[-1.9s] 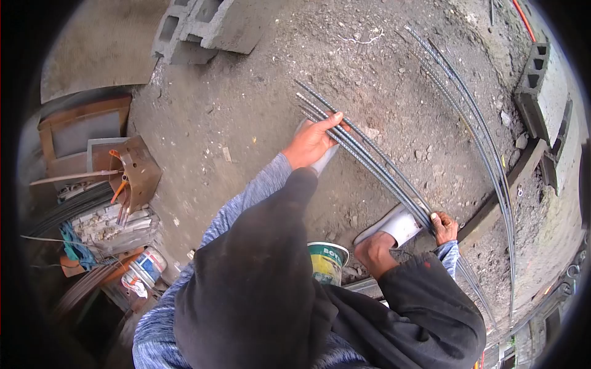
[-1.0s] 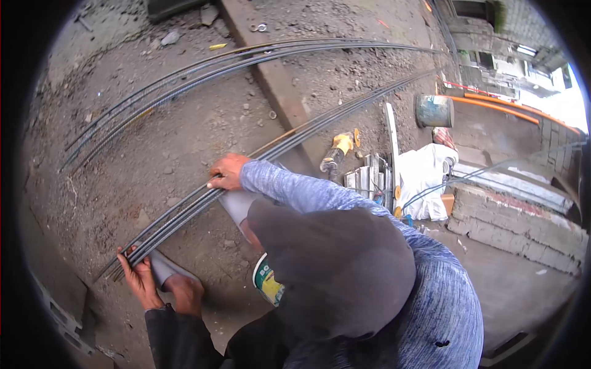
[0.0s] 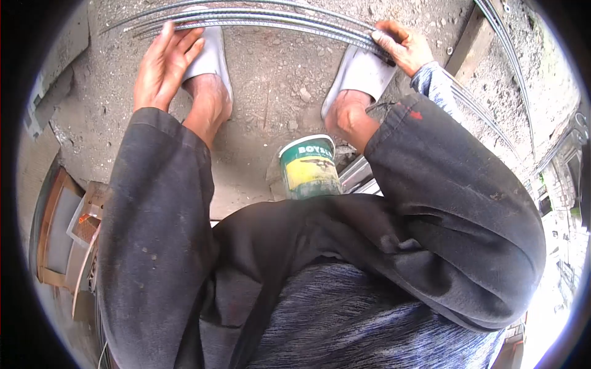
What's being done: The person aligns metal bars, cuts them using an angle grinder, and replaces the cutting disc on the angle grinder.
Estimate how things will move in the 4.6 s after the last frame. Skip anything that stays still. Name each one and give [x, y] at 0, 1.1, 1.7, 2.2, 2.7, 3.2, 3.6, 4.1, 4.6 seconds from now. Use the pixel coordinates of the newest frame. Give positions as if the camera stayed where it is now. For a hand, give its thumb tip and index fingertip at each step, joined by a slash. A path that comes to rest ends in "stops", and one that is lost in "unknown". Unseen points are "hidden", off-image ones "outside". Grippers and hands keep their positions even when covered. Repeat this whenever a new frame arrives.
bundle of steel rebar rods: [337, 30] [355, 37] [355, 37] [360, 31] [336, 31] [333, 31] [333, 28] [335, 30] [330, 27]
green and yellow paint bucket: [309, 169] [292, 175] [294, 168] stops
left hand: [166, 27]/[185, 21] [272, 190]/[275, 196] [261, 183]/[259, 183] [166, 42]/[163, 47] [131, 13]/[139, 10] [110, 13]/[114, 17] [85, 27]/[89, 28] [82, 31]/[86, 30] [79, 34]/[84, 30]
right hand: [373, 37]/[376, 28] [316, 182]/[317, 191] [346, 153]/[350, 155] [418, 49]/[421, 38] [408, 47]/[410, 50] [396, 30]/[398, 36] [365, 14]/[370, 20] unknown

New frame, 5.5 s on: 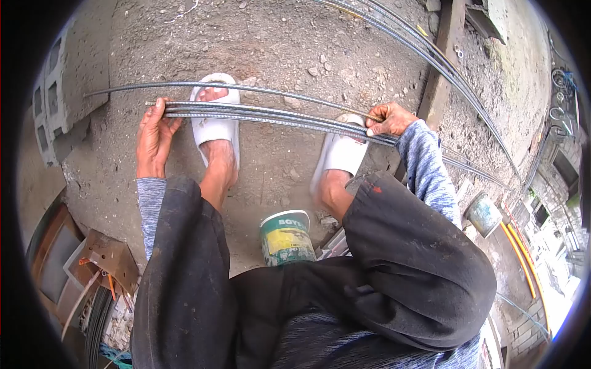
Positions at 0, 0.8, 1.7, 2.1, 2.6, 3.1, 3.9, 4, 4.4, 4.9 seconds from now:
bundle of steel rebar rods: [328, 125] [324, 122] [289, 105] [291, 100] [286, 101] [284, 104] [307, 107] [312, 107] [325, 112] [339, 117]
left hand: [159, 102]/[163, 102] [145, 106]/[140, 91] [100, 97]/[105, 100] [95, 96]/[100, 98] [92, 95]/[95, 100] [98, 97]/[114, 97] [185, 114]/[185, 121] [186, 113]/[183, 122] [186, 108]/[188, 111] [152, 101]/[158, 100]
right hand: [369, 135]/[369, 126] [337, 117]/[339, 103] [298, 108]/[300, 95] [290, 103]/[292, 92] [281, 101]/[284, 91] [283, 101]/[287, 92] [335, 107]/[338, 111] [341, 119]/[345, 114] [360, 132]/[360, 122] [332, 124]/[331, 109]

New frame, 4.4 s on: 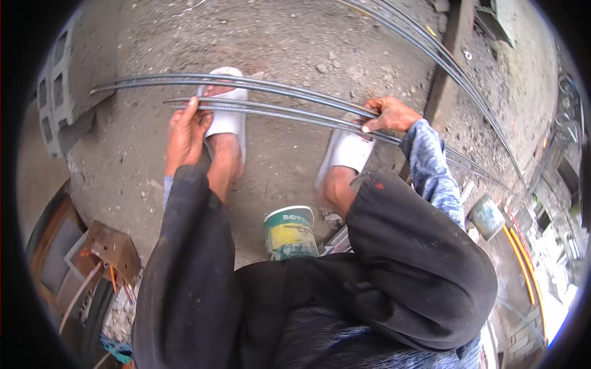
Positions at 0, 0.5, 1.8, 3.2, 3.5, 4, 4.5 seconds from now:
bundle of steel rebar rods: [332, 109] [362, 116] [272, 97] [283, 100] [311, 106] [366, 118] [351, 115]
left hand: [193, 101]/[195, 104] [159, 93]/[165, 92] [113, 92]/[116, 95] [169, 107]/[180, 110] [208, 110]/[212, 112] [203, 102]/[210, 102] [205, 102]/[212, 108]
right hand: [367, 130]/[367, 119] [339, 120]/[338, 105] [289, 108]/[291, 88] [288, 97]/[293, 85] [347, 132]/[354, 119] [354, 140]/[352, 125] [414, 147]/[403, 149]

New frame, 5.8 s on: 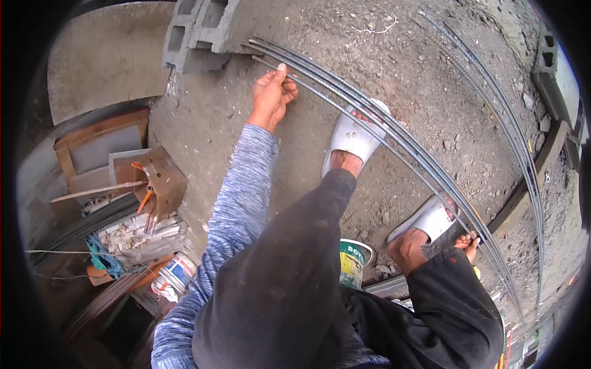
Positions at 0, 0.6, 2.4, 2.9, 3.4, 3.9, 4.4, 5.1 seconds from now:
bundle of steel rebar rods: [420, 161] [421, 162] [434, 184] [458, 203] [486, 235] stops
left hand: [283, 66]/[289, 73] [270, 55]/[270, 64] [300, 72]/[300, 61] [287, 53]/[296, 60] [257, 134]/[271, 136] [265, 201]/[273, 196] [337, 222]/[334, 211] [419, 244]/[410, 234]
right hand: [479, 238]/[473, 233] [477, 232]/[471, 226] [483, 225]/[478, 222] [480, 228]/[474, 219] [485, 340]/[495, 317] [426, 311]/[422, 293] [439, 295]/[436, 282] [479, 269]/[464, 273]

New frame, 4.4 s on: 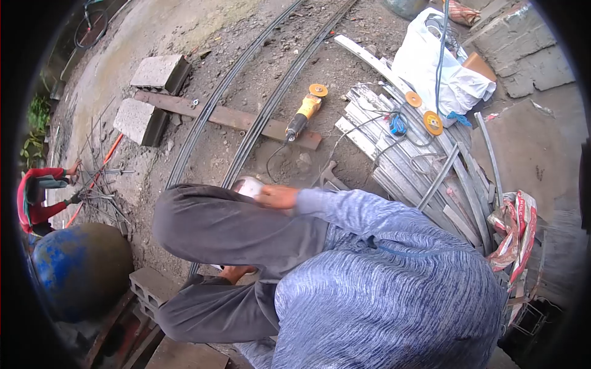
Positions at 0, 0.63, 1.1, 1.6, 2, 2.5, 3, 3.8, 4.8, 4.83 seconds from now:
yellow angle grinder: [306, 111] [305, 111] [301, 115] [299, 121] [265, 113] [184, 107] [227, 159] [278, 98] [295, 96] [298, 94]
left hand: [214, 283]/[222, 281] [242, 221]/[248, 224] [255, 212]/[259, 215] [247, 238]/[251, 239] [179, 344]/[178, 343] [279, 194]/[239, 166] [274, 229]/[298, 217] [292, 182]/[284, 179] [310, 173]/[286, 157] [303, 174]/[276, 153]
right hand: [255, 195]/[261, 193] [290, 111]/[314, 115] [311, 122]/[290, 115] [331, 139]/[276, 124] [283, 131]/[249, 117] [172, 149]/[180, 110] [242, 150]/[226, 135] [257, 88]/[267, 89] [284, 97]/[290, 94] [285, 98]/[291, 95]

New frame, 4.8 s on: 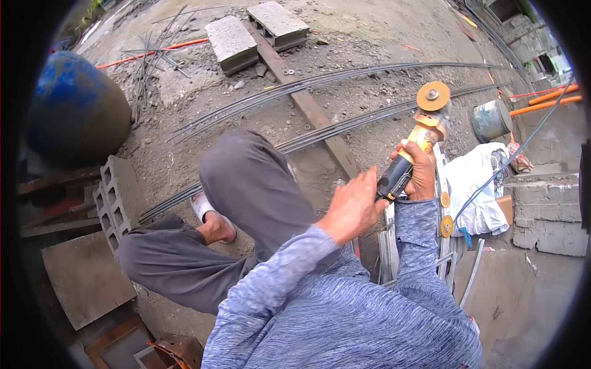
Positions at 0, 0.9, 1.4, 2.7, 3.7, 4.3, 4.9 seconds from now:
bundle of steel rebar rods: [309, 138] [298, 147] [293, 151] stops
yellow angle grinder: [415, 147] [346, 145] [340, 142] [341, 141] [341, 142] [342, 144] [344, 147]
left hand: [383, 200]/[376, 172] [263, 167]/[252, 156] [261, 166]/[251, 158] [260, 165]/[251, 157] [250, 162]/[251, 158] stops
right hand: [406, 142]/[407, 143] [341, 157]/[345, 151] [335, 152]/[339, 147] [337, 152]/[340, 145] [337, 153]/[342, 147] [338, 156]/[343, 150] [340, 160]/[345, 154]

